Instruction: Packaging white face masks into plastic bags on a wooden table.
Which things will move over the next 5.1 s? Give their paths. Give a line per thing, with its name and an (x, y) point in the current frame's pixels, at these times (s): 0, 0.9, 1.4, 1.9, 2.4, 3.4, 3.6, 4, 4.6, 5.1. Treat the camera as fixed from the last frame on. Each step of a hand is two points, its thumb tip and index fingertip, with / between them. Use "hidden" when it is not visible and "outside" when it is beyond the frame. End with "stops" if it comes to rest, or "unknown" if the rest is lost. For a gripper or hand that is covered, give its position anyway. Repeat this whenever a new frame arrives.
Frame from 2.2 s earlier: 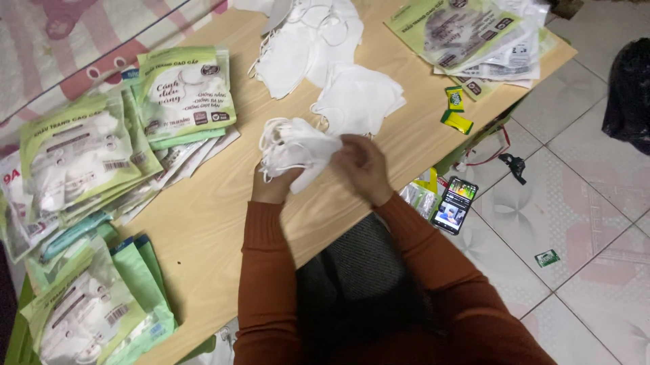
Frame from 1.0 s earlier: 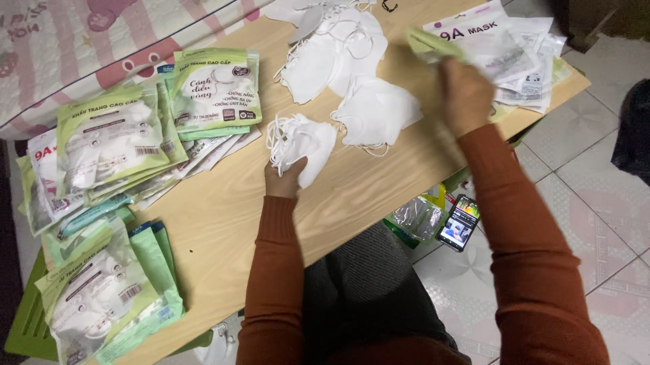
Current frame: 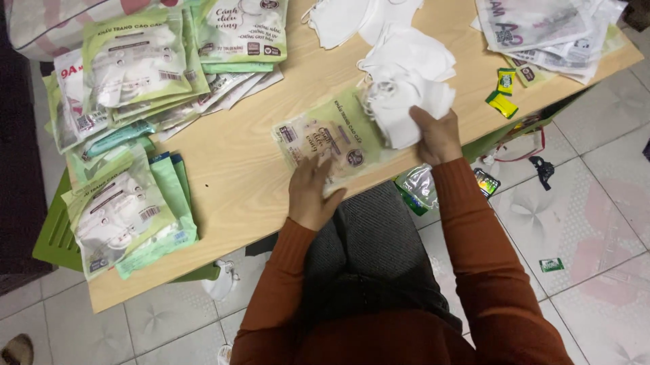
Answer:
stack of white face masks: (404, 104) (411, 110) (407, 117) (328, 146) (332, 148) (335, 155) hidden hidden hidden hidden
green and clear plastic mask bag: (330, 140) (297, 150) (290, 142) (284, 146) (279, 149) (290, 149) (298, 151) (314, 159) (315, 170) (219, 163)
left hand: (347, 190)/(332, 159) (360, 150)/(334, 122) (327, 160)/(318, 142) (324, 149)/(320, 142) (305, 142)/(310, 146) (323, 158)/(324, 141) (337, 166)/(337, 146) (359, 181)/(345, 156) (286, 185)/(274, 171) (208, 178)/(180, 171)
right hand: (408, 107)/(422, 93) (413, 110)/(424, 94) (406, 116)/(416, 92) (329, 147)/(351, 105) (327, 165)/(313, 152) (331, 156)/(338, 144) (334, 160)/(337, 159) (345, 153)/(347, 150) (346, 156)/(345, 120) (316, 178)/(313, 161)

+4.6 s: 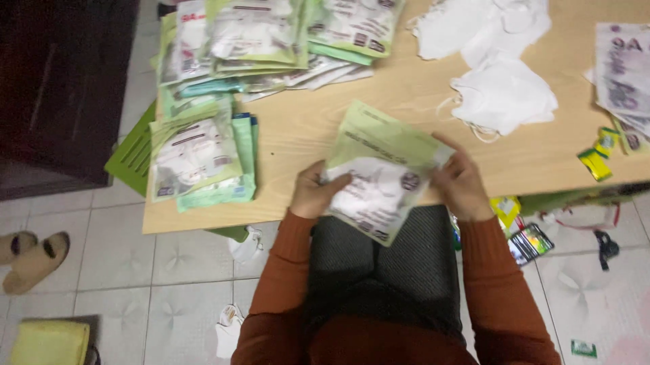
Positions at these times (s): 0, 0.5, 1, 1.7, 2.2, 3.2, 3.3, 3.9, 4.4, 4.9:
green and clear plastic mask bag: (382, 172) (297, 138) (189, 122) (201, 128) stops
white face mask: hidden hidden hidden (502, 88) (457, 94) (427, 114) (427, 115) hidden hidden hidden
white face mask: hidden hidden hidden hidden hidden (511, 88) (512, 89) (474, 93) (434, 111) (433, 111)
left hand: (358, 177)/(350, 162) (287, 149)/(263, 135) (163, 119)/(138, 113) (411, 110)/(411, 105) (409, 92)/(409, 85) (415, 99)/(399, 67) (411, 100)/(406, 69) (408, 75)/(421, 80) (417, 97)/(406, 63) (416, 100)/(422, 87)
right hand: (422, 169)/(432, 133) (384, 181)/(384, 163) (382, 182)/(382, 165) (508, 105)/(529, 96) (470, 104)/(473, 99) (551, 98)/(561, 86) (535, 99)/(562, 82) (509, 92)/(513, 83) (523, 101)/(544, 84) (542, 72)/(550, 69)

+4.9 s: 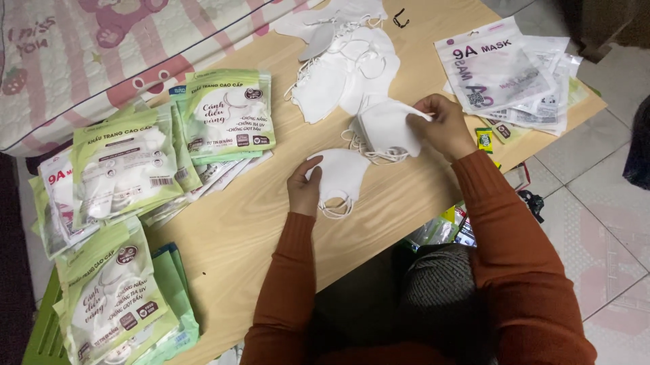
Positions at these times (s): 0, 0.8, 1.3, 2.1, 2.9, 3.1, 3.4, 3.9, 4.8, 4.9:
white face mask: (391, 124) (359, 140) (340, 170) (340, 171) hidden hidden hidden hidden hidden hidden
white face mask: hidden hidden (398, 121) (382, 119) (345, 171) (345, 170) hidden hidden hidden hidden
white face mask: hidden hidden hidden hidden (388, 121) (389, 119) (356, 148) (347, 172) hidden hidden
white face mask: hidden hidden hidden hidden hidden hidden hidden (385, 118) (343, 170) (342, 172)
left hand: (320, 170)/(319, 158) (313, 162)/(317, 157) (319, 164)/(310, 150) (320, 165)/(321, 156) (323, 166)/(317, 149) (324, 167)/(326, 157) (313, 156)/(325, 155) (323, 164)/(325, 159) (312, 152)/(318, 151) (325, 161)/(321, 154)
right hand: (411, 114)/(416, 109) (378, 135)/(384, 126) (350, 161)/(355, 148) (415, 105)/(418, 102) (411, 125)/(420, 106) (412, 113)/(415, 109) (376, 133)/(378, 122) (404, 126)/(415, 104) (358, 158)/(359, 149) (350, 164)/(354, 152)

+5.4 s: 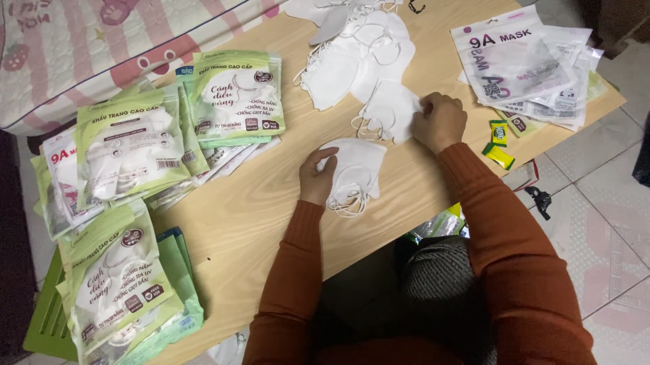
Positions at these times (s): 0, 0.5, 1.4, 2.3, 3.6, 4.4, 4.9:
stack of white face masks: (353, 169) (352, 177) (353, 167) (356, 169) (352, 167) (348, 142) (347, 153)
white face mask: (393, 109) (356, 147) (354, 162) hidden hidden hidden hidden
white face mask: hidden (400, 100) (386, 99) (357, 164) hidden hidden hidden
white face mask: hidden hidden hidden (386, 104) (352, 136) hidden hidden
left hand: (335, 158)/(336, 148) (314, 140)/(327, 140) (332, 151)/(335, 146) (335, 155)/(337, 146) (312, 134)/(334, 136) (302, 133)/(321, 131) (315, 148)/(331, 136)
right hand: (418, 116)/(424, 105) (380, 129)/(382, 120) (418, 91)/(420, 89) (412, 98)/(410, 92) (376, 121)/(378, 108) (370, 147)/(370, 132) (356, 156)/(359, 136)

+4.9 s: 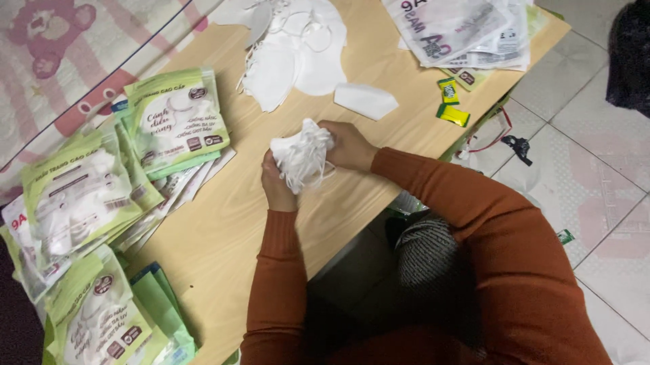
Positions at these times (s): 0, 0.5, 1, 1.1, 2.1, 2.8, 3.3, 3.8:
stack of white face masks: (302, 154) (308, 163) (287, 156) (283, 153) (283, 155) (291, 151) stops
left hand: (268, 157)/(283, 141) (263, 166)/(270, 141) (284, 158)/(283, 152) (278, 158)/(279, 158) (275, 156)/(276, 151) (278, 157)/(281, 144) (280, 159)/(281, 142) (281, 155)/(283, 151)
right hand: (311, 156)/(309, 135) (320, 171)/(316, 154) (305, 128)/(299, 110) (312, 131)/(303, 111) (308, 153)/(301, 138) (315, 146)/(308, 143) (318, 152)/(316, 142) (311, 149)/(304, 135)

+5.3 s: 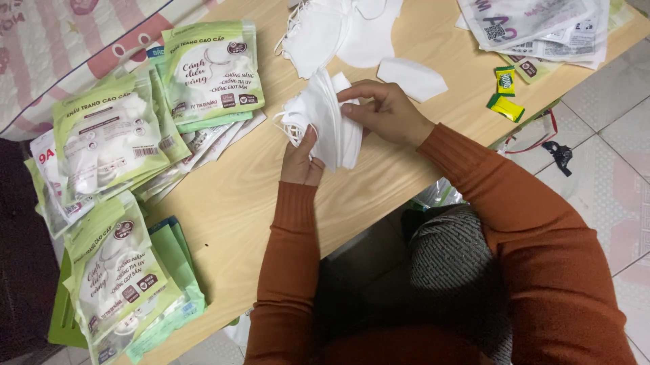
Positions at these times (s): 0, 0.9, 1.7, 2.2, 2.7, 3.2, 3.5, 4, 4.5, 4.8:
left hand: (314, 120)/(316, 121) (315, 121)/(316, 114) (316, 122)/(316, 114) (314, 124)/(315, 115) (317, 124)/(317, 114) (326, 134)/(289, 108) (344, 159)/(308, 107) (328, 135)/(314, 120) stops
right hand: (343, 109)/(336, 96) (346, 111)/(339, 91) (346, 110)/(337, 91) (347, 110)/(340, 77) (345, 108)/(337, 88) (353, 127)/(349, 106) (360, 136)/(367, 121) (510, 49)/(505, 49) (520, 26)/(521, 20) (506, 17)/(508, 30)

